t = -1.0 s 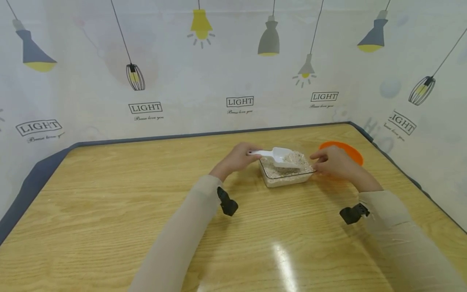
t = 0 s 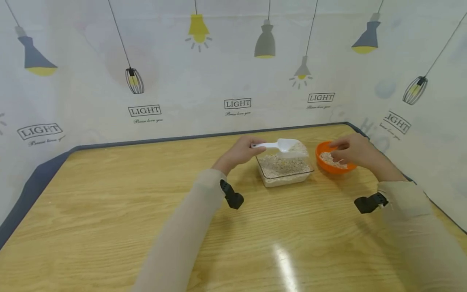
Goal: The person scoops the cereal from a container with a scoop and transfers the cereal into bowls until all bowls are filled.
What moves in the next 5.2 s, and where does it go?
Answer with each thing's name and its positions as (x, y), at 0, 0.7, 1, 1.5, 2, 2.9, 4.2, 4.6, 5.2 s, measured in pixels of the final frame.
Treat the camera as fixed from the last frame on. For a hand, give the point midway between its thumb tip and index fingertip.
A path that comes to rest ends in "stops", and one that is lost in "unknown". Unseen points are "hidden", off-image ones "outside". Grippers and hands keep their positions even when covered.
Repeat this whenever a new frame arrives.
white plastic scoop: (283, 146) (302, 144) (306, 143) (316, 142) (319, 144) (330, 151) (327, 147) (321, 141) (326, 147)
left hand: (266, 145) (284, 142) (289, 141) (298, 141) (303, 143) (317, 149) (316, 144) (309, 138) (312, 142)
right hand: (325, 150) (346, 146) (350, 143) (349, 152) stops

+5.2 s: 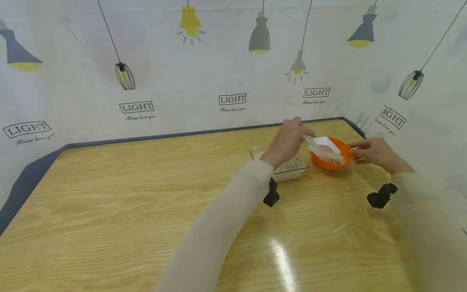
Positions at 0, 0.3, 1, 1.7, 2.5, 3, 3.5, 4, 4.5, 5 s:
white plastic scoop: (321, 144) (318, 135) (282, 132) (266, 142) (264, 152) (266, 156) (267, 158) (269, 158) (273, 155) (275, 155)
left hand: (307, 139) (304, 132) (266, 131) (252, 138) (254, 142) (255, 148) (254, 153) (255, 155) (256, 153) (260, 153)
right hand: (342, 148) (343, 149) (322, 142) (299, 154) stops

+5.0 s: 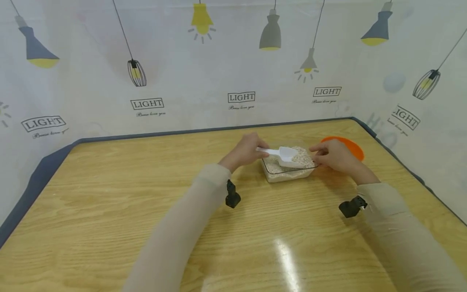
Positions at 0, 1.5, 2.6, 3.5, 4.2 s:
white plastic scoop: (284, 154) (285, 154) (282, 147) (305, 140) (315, 138)
left hand: (269, 152) (267, 152) (265, 147) (287, 140) (297, 137)
right hand: (308, 154) (307, 154) (321, 147) (350, 142) (353, 149)

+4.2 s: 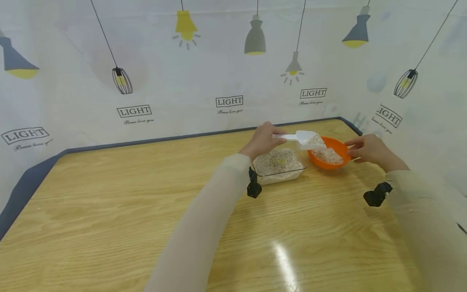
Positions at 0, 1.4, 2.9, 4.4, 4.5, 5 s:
white plastic scoop: (302, 139) (314, 143) (290, 140) (266, 144) (266, 144) (268, 149)
left hand: (285, 139) (303, 134) (272, 136) (255, 138) (257, 138) (259, 142)
right hand: (340, 148) (340, 149) (327, 141) (298, 159) stops

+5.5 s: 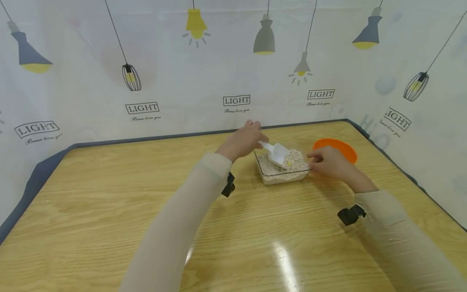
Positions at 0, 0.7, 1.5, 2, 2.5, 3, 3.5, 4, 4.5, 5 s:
white plastic scoop: (276, 152) (280, 157) (275, 155) (280, 156) (281, 156) (279, 156) (275, 155) (271, 151) (274, 144) (286, 138)
left hand: (265, 146) (267, 153) (260, 152) (266, 154) (266, 154) (265, 154) (261, 152) (258, 149) (260, 143) (270, 137)
right hand: (304, 160) (305, 160) (306, 160) (306, 160) (305, 160) (306, 160) (306, 160) (309, 158) (326, 150) (347, 140)

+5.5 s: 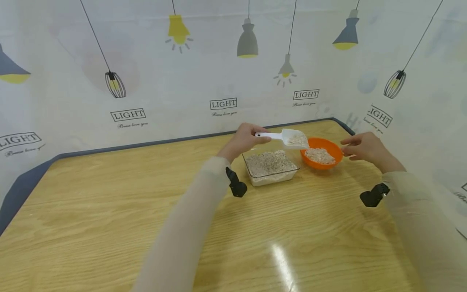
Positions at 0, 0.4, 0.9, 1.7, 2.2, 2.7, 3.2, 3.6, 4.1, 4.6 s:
white plastic scoop: (286, 138) (291, 141) (295, 141) (301, 140) (304, 140) (304, 141) (300, 138) (289, 137) (266, 142) (259, 148)
left hand: (270, 137) (277, 139) (281, 140) (288, 138) (294, 138) (296, 138) (292, 136) (277, 134) (253, 139) (246, 143)
right hand: (335, 146) (334, 150) (334, 151) (334, 150) (334, 151) (335, 151) (334, 151) (336, 151) (318, 145) (292, 158)

